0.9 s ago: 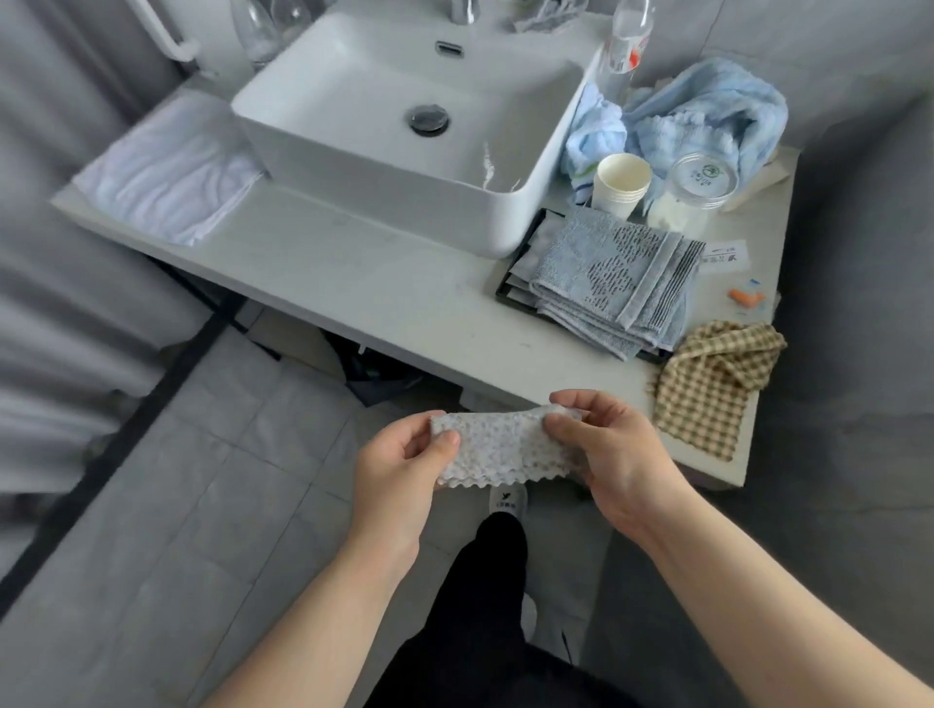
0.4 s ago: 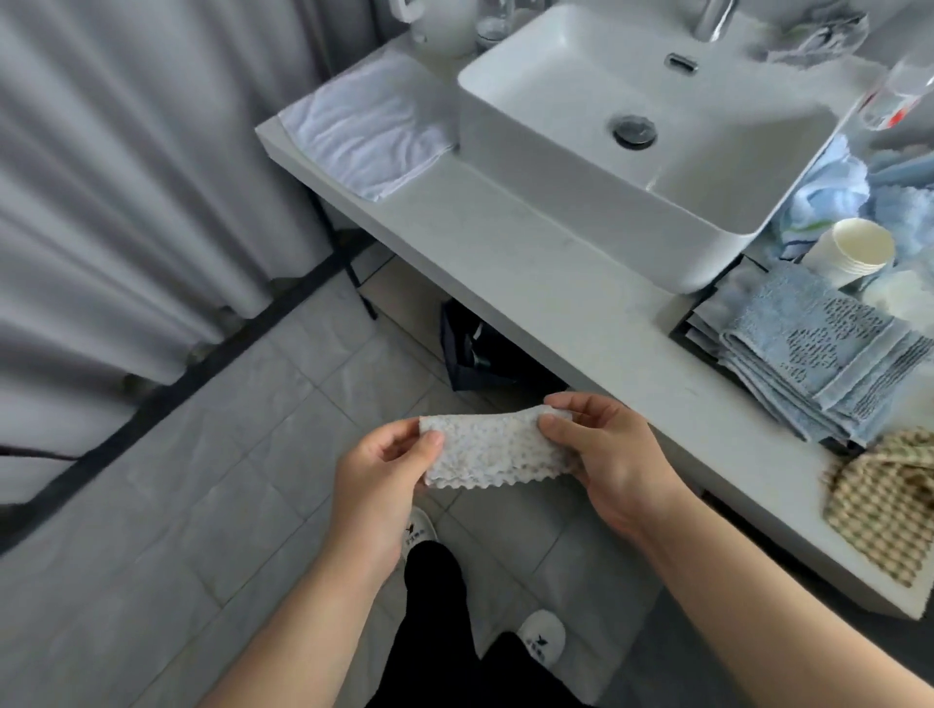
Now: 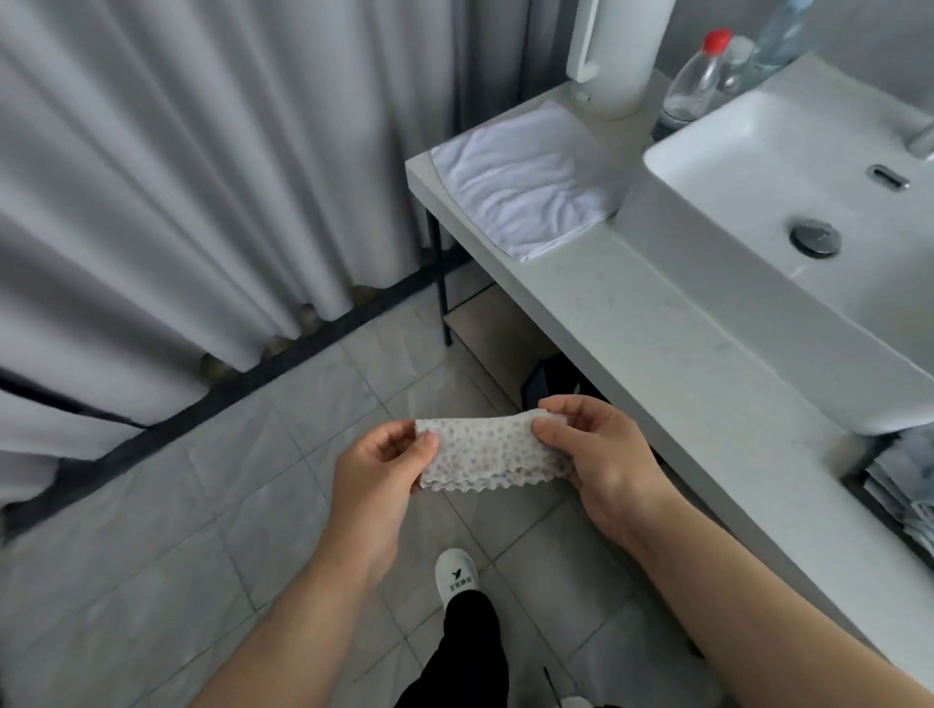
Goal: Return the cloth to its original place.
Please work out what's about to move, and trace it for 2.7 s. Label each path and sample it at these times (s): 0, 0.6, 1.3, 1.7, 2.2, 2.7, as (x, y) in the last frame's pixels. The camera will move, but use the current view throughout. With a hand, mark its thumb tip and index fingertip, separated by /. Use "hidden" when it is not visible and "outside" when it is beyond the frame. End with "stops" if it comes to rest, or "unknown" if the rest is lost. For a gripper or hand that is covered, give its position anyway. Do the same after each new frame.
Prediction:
folded white dotted cloth with scalloped edge: (490, 451) (371, 318) (396, 176) (443, 139) (503, 151) (520, 171)
left hand: (434, 438)/(435, 429) (323, 313)/(321, 303) (359, 161)/(357, 154) (417, 122)/(418, 115) (486, 131)/(492, 123) (509, 146)/(514, 144)
right hand: (533, 423)/(536, 410) (407, 294)/(411, 283) (427, 164)/(430, 160) (473, 137)/(476, 135) (525, 159)/(534, 158) (547, 178)/(556, 179)

